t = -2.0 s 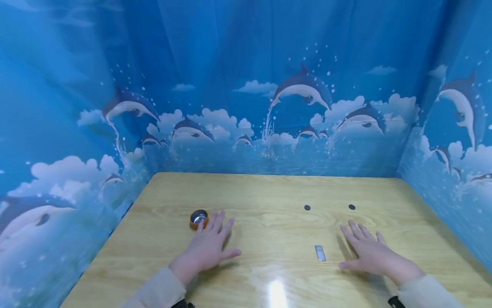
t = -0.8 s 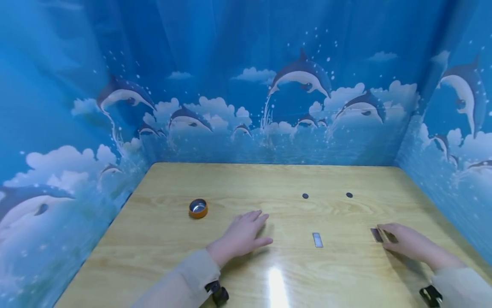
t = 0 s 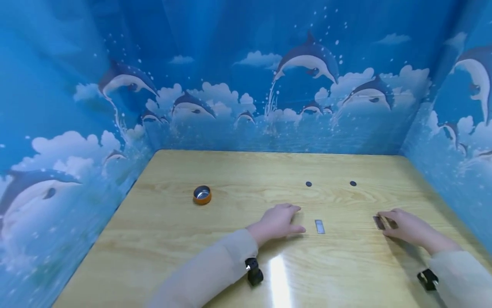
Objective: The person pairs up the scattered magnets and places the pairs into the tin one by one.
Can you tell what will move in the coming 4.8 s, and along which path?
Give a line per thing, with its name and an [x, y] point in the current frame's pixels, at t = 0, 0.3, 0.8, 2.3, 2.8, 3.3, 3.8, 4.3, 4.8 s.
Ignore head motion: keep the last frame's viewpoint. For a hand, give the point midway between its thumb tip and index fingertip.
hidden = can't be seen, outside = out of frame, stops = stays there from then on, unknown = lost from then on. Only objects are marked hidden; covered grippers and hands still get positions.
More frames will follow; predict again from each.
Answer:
rectangular silver magnet: [320, 227] [320, 227] [320, 226] [327, 225] [330, 226] [332, 226] [334, 226] stops
rectangular silver magnet: [379, 222] [379, 222] [379, 222] [378, 226] [375, 226] [370, 228] [367, 228] [366, 228] [363, 228]
left hand: [303, 220] [314, 222] [321, 226] [328, 226] [332, 225] [334, 226] [336, 227] [338, 227] [340, 228]
right hand: [381, 225] [380, 226] [380, 225] [378, 227] [377, 230] [371, 231] [369, 233] stops

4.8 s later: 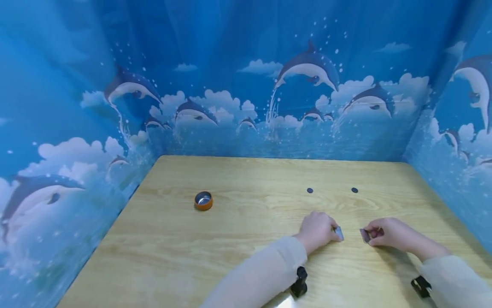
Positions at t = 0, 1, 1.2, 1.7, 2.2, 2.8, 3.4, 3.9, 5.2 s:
rectangular silver magnet: [339, 234] [346, 236] [347, 236] [348, 235] [346, 233] [346, 233] [349, 233] [345, 234] [342, 220]
rectangular silver magnet: [365, 235] [360, 236] [358, 236] [355, 235] [353, 233] [353, 233] [355, 234] [351, 233] [344, 227]
right hand: [368, 240] [362, 241] [360, 240] [355, 238] [353, 237] [351, 236] [354, 236] [351, 237] [348, 225]

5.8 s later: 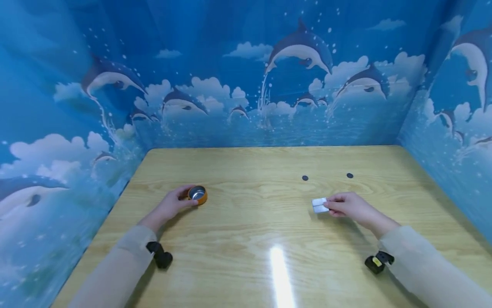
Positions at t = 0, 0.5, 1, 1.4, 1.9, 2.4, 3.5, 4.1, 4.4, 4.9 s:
rectangular silver magnet: [320, 202] [303, 200] [287, 196] [276, 196] [261, 197] [250, 194] [220, 187] [202, 191] stops
rectangular silver magnet: [321, 209] [304, 207] [287, 203] [278, 203] [263, 204] [251, 200] [220, 193] [202, 196] stops
right hand: [323, 204] [307, 203] [291, 200] [281, 200] [265, 201] [254, 197] [222, 191] [206, 192] stops

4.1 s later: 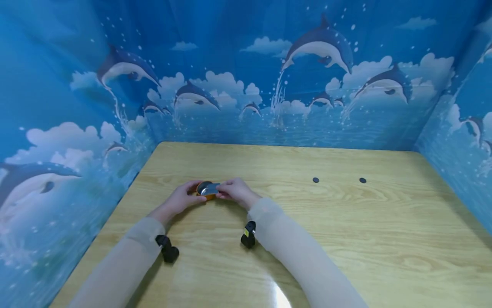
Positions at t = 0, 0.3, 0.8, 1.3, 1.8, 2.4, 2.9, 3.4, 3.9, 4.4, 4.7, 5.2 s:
right hand: [215, 189] [214, 189] [213, 189] [214, 189] [221, 187] [283, 179] [344, 177] [368, 183] [367, 184] stops

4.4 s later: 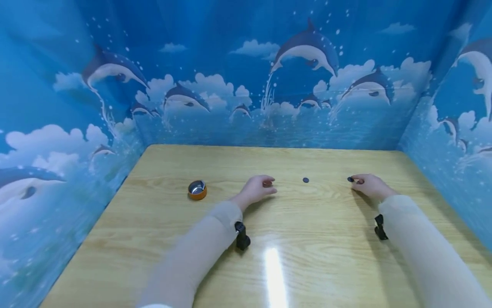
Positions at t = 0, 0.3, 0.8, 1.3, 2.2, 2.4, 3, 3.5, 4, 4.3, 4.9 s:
small round black magnet: [306, 180] [306, 180] [306, 180] [306, 181] [309, 186] [310, 187] [311, 188] [313, 188] [316, 189] [322, 190] [325, 192]
small round black magnet: [351, 179] [350, 180] [351, 180] [352, 181] [352, 187] [352, 187] [350, 188] stops
left hand: [276, 184] [291, 183] [302, 181] [307, 180] [309, 187] [309, 187] [311, 188] [312, 189] [316, 189] [321, 191] [325, 192]
right hand: [352, 181] [351, 182] [352, 183] [353, 184] [353, 190] [353, 189] [351, 192] [350, 192] [350, 191] [349, 191] [346, 193]

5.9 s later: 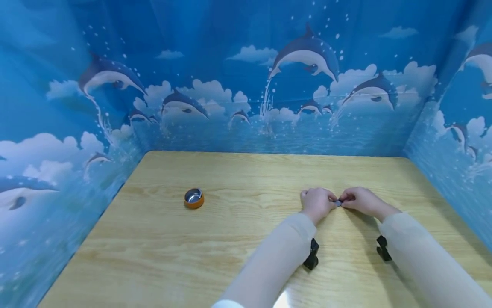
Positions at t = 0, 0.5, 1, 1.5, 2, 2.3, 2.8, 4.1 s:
left hand: [340, 203] [338, 202] [333, 203] [314, 205] [282, 205] [266, 204] [208, 184] [192, 194]

